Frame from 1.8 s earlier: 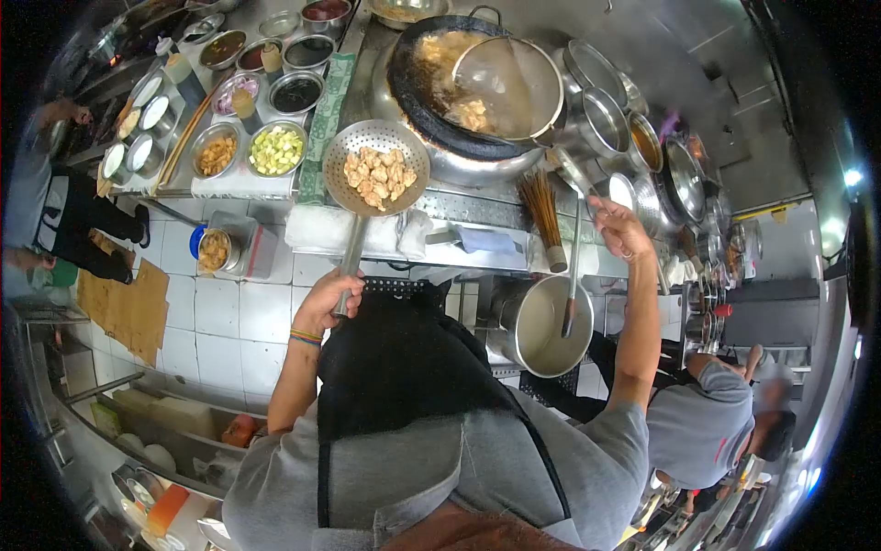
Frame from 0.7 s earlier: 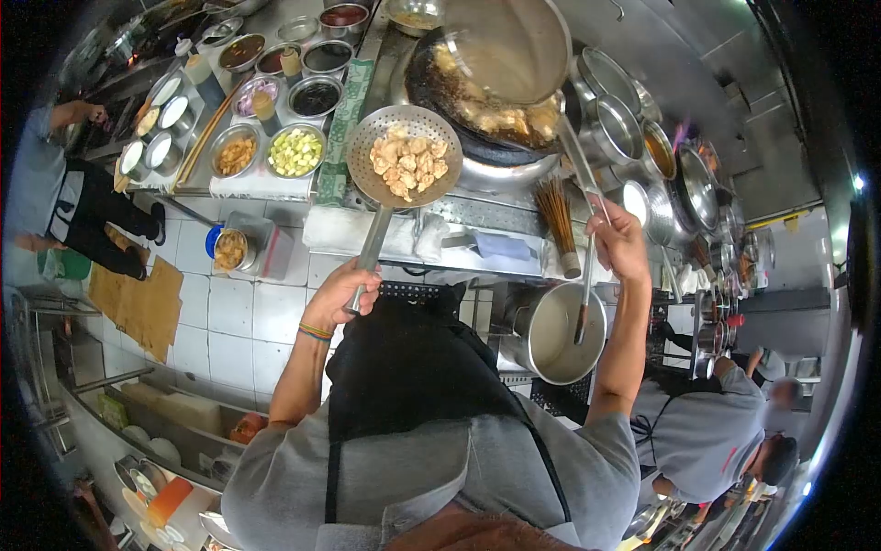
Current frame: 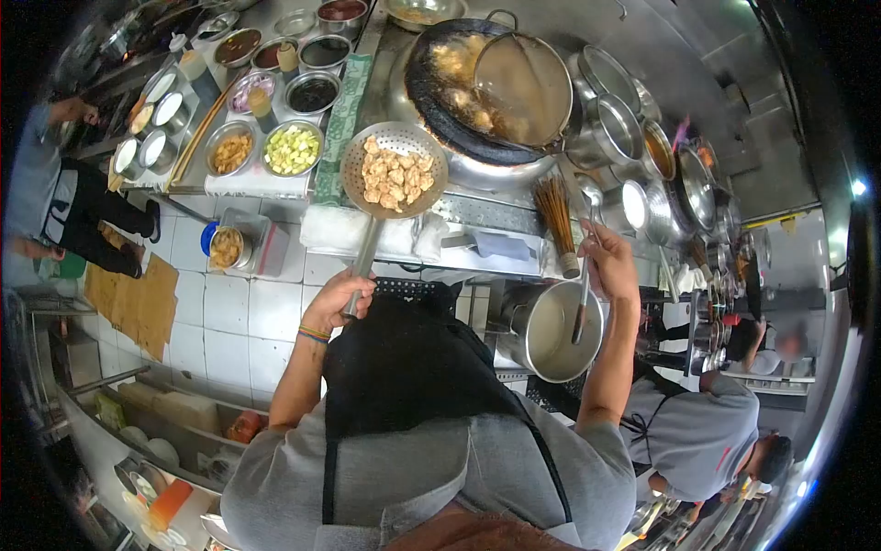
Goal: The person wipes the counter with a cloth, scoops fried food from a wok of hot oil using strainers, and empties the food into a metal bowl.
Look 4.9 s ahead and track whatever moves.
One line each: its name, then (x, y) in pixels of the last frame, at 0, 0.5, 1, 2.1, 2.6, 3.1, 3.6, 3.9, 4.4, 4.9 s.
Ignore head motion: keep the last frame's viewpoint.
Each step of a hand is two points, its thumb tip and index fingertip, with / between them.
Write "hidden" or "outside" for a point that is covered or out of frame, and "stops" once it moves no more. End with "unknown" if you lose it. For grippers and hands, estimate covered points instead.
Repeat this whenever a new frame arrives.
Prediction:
long-handled wire mesh strainer: (523, 90) (508, 77) (500, 85) (568, 72) (604, 91) (616, 94) (603, 100) (591, 99) (583, 100) (558, 111)
right hand: (588, 242)/(583, 221) (565, 206)/(558, 189) (583, 228)/(573, 207) (605, 244)/(603, 225) (591, 215)/(594, 198) (588, 209)/(593, 194) (610, 250)/(612, 230) (601, 242)/(603, 223) (576, 196)/(575, 180) (587, 219)/(581, 202)

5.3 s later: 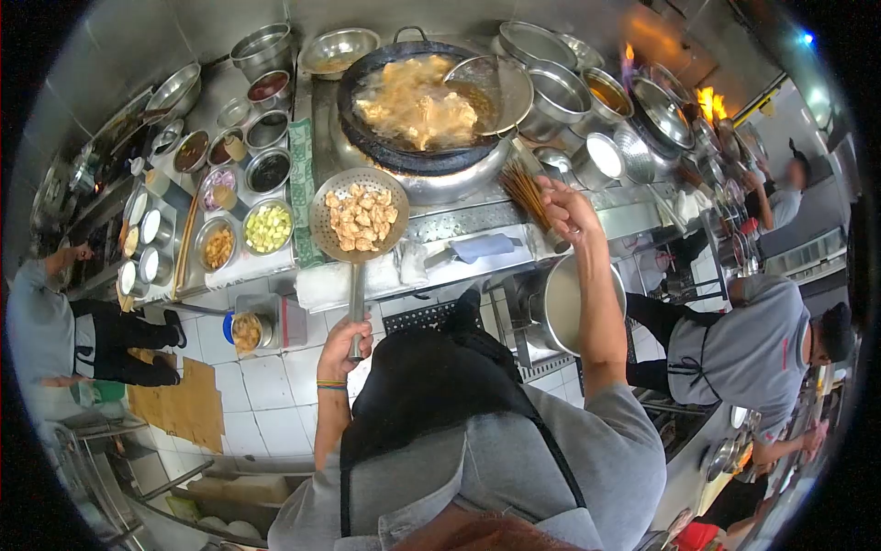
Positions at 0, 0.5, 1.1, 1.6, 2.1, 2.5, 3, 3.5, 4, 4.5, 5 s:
long-handled wire mesh strainer: (487, 95) (499, 86) (431, 87) (467, 46) (474, 53) (445, 67) (475, 61) (480, 47) (467, 69) (464, 79) (461, 67)
right hand: (548, 193)/(542, 179) (538, 192)/(534, 177) (538, 217)/(523, 196) (536, 179)/(531, 160) (535, 143)/(529, 132) (512, 137)/(504, 128) (532, 155)/(525, 145) (527, 146)/(521, 132) (509, 143)/(504, 132) (525, 166)/(518, 154) (528, 181)/(521, 165)

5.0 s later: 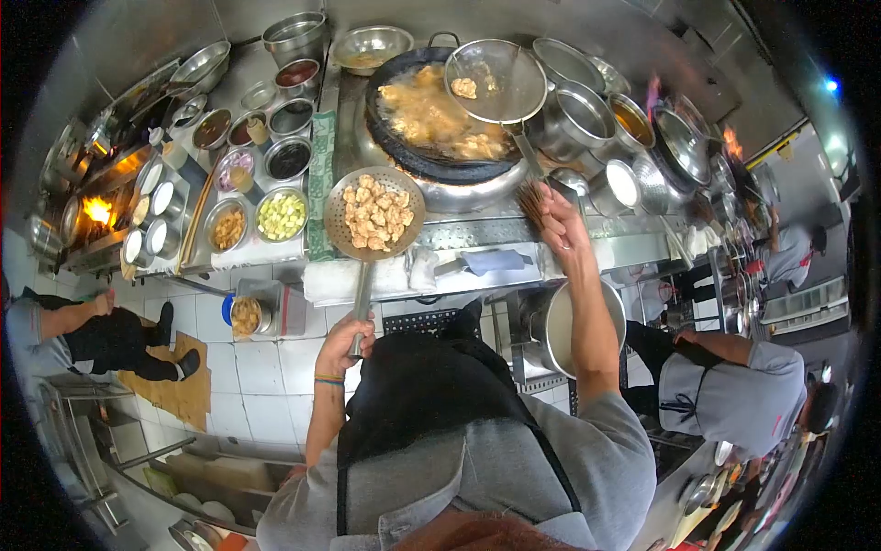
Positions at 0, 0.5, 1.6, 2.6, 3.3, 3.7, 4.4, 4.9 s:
long-handled wire mesh strainer: (496, 81) (466, 88) (516, 69) (518, 116) (474, 91) (434, 79) (451, 117) (489, 114)
right hand: (548, 202)/(542, 185) (547, 225)/(539, 207) (576, 224)/(569, 201) (565, 225)/(561, 209) (601, 245)/(592, 223) (567, 198)/(556, 176) (610, 222)/(598, 200) (628, 215)/(616, 198)

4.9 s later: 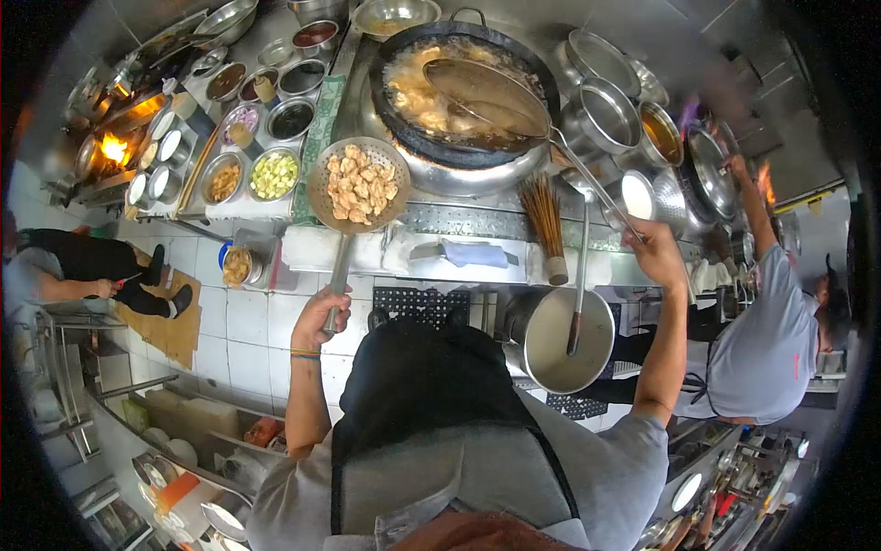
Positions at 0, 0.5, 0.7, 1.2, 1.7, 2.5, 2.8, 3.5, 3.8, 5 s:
long-handled wire mesh strainer: (487, 98) (521, 98) (514, 100) (497, 92) (475, 102) (451, 70) (476, 62) (447, 65) (410, 100) (427, 82)
left hand: (345, 299)/(348, 289) (369, 301)/(369, 292) (370, 300)/(370, 291) (355, 299)/(357, 292) (353, 300)/(356, 292) (338, 311)/(341, 301) (337, 309)/(341, 299) (314, 304)/(320, 294) (315, 301)/(322, 293) (335, 306)/(338, 295)
right hand: (626, 236)/(616, 213) (598, 223)/(585, 204) (604, 219)/(588, 201) (611, 222)/(602, 206) (567, 223)/(554, 203) (574, 254)/(565, 224) (571, 244)/(569, 215) (579, 240)/(575, 215) (596, 231)/(580, 203) (566, 225)/(556, 204)

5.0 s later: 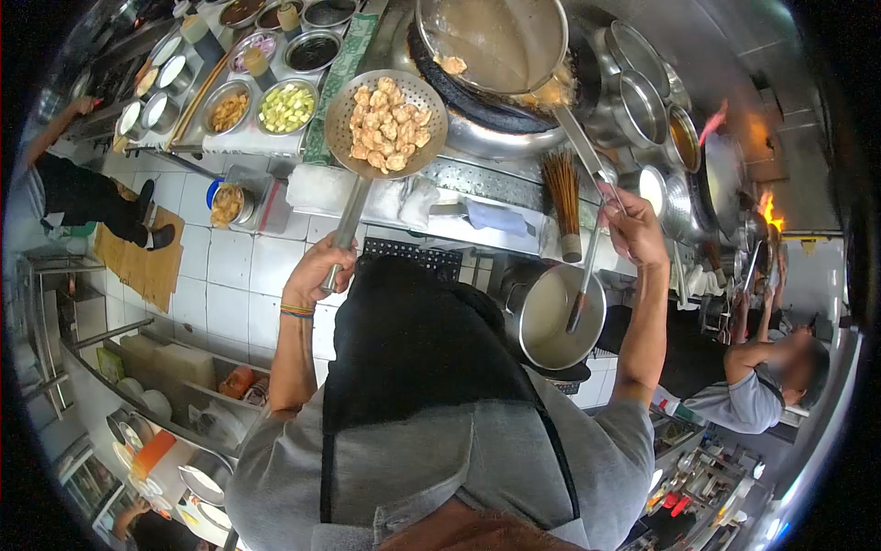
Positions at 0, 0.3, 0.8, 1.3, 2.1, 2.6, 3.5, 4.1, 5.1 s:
long-handled wire mesh strainer: (491, 34) (532, 15) (500, 19) (481, 21) (578, 34) (602, 26) (531, 51) (516, 40) (576, 69)
right hand: (607, 208)/(599, 185) (593, 198)/(591, 170) (525, 161)/(525, 132) (507, 154)/(503, 129) (589, 217)/(587, 194) (604, 177)/(602, 161) (616, 218)/(611, 196) (580, 195)/(570, 175) (599, 184)/(595, 166)

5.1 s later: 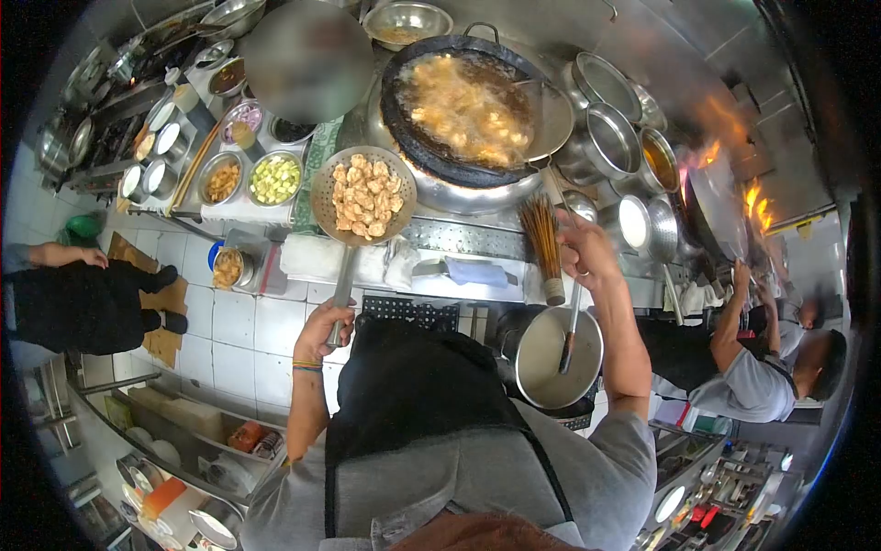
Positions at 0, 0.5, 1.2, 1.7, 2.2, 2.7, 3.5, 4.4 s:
long-handled wire mesh strainer: (531, 120) (501, 129) (514, 107) (555, 109) (559, 105) (463, 91) (569, 76) (494, 119)
right hand: (564, 230)/(561, 212) (576, 234)/(561, 213) (568, 235)/(561, 214) (584, 227)/(580, 209) (601, 242)/(595, 222) (554, 260)/(543, 236) (587, 197)/(586, 184) (571, 212)/(560, 202)

